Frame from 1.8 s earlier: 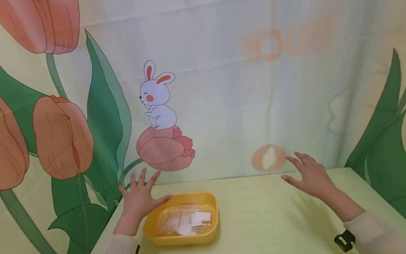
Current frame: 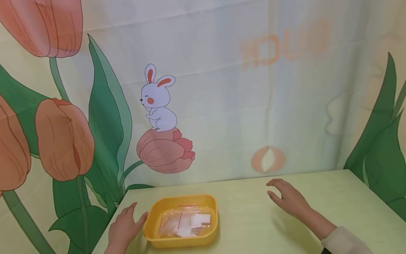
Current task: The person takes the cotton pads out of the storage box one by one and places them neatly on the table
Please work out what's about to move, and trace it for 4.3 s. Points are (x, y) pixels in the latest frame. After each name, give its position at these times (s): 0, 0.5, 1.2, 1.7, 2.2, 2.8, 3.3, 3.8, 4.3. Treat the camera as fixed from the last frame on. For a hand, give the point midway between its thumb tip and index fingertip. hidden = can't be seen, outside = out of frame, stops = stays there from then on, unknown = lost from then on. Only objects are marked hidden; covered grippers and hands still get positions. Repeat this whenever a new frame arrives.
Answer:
left hand: (144, 199) (144, 204) (145, 206) (148, 206) (150, 209) (151, 210) stops
right hand: (256, 182) (250, 188) (235, 194) (221, 191) (210, 189) (200, 190) (196, 189) (196, 192) (196, 196)

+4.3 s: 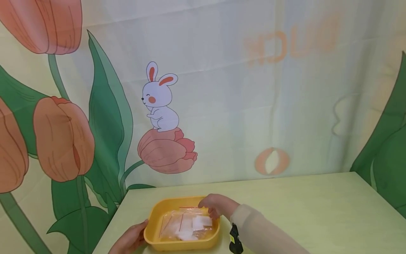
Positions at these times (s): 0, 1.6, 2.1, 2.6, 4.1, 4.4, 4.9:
clear zip bag with white cotton pad: (197, 222) hidden hidden (190, 220) (189, 208) (190, 207) (198, 199)

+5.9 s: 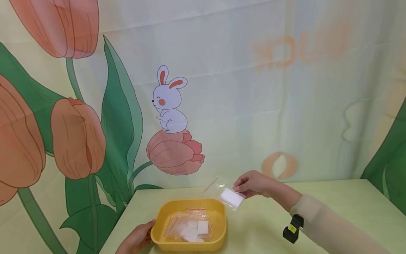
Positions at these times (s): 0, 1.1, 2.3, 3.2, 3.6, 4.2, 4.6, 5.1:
clear zip bag with white cotton pad: (225, 193) (248, 193) (274, 208) (276, 228) (277, 230) stops
right hand: (225, 184) (245, 184) (269, 198) (271, 215) stops

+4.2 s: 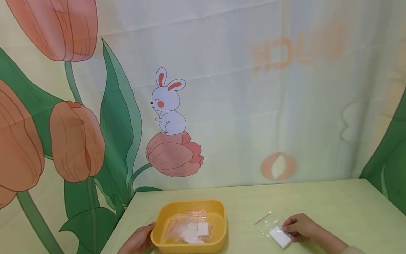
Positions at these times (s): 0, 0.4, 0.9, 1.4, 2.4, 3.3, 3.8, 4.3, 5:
right hand: (269, 217) (269, 217) (269, 218) (268, 218) (269, 213) (267, 198) (259, 193) (243, 186) (227, 184)

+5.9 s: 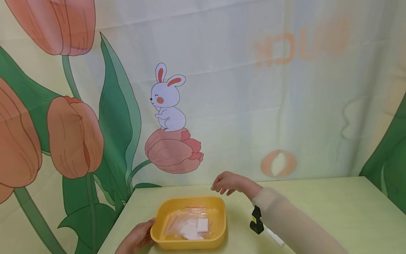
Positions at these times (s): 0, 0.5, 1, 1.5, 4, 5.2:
clear zip bag with white cotton pad: (195, 224) (195, 224) (195, 224) (195, 224) (191, 224) (194, 213)
right hand: (207, 183) (198, 192) (195, 199) (195, 208) (201, 208) (198, 194)

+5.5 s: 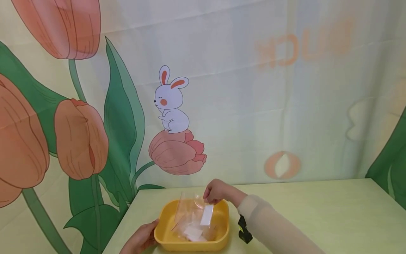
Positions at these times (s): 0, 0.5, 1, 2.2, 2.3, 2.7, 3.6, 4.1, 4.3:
clear zip bag with white cotton pad: (197, 211) (199, 207) (208, 203) (254, 196) (256, 196) (261, 199) (284, 216) (291, 227) (292, 229)
right hand: (201, 193) (203, 189) (212, 184) (248, 176) (249, 177) (255, 179) (275, 197) (286, 207) (289, 210)

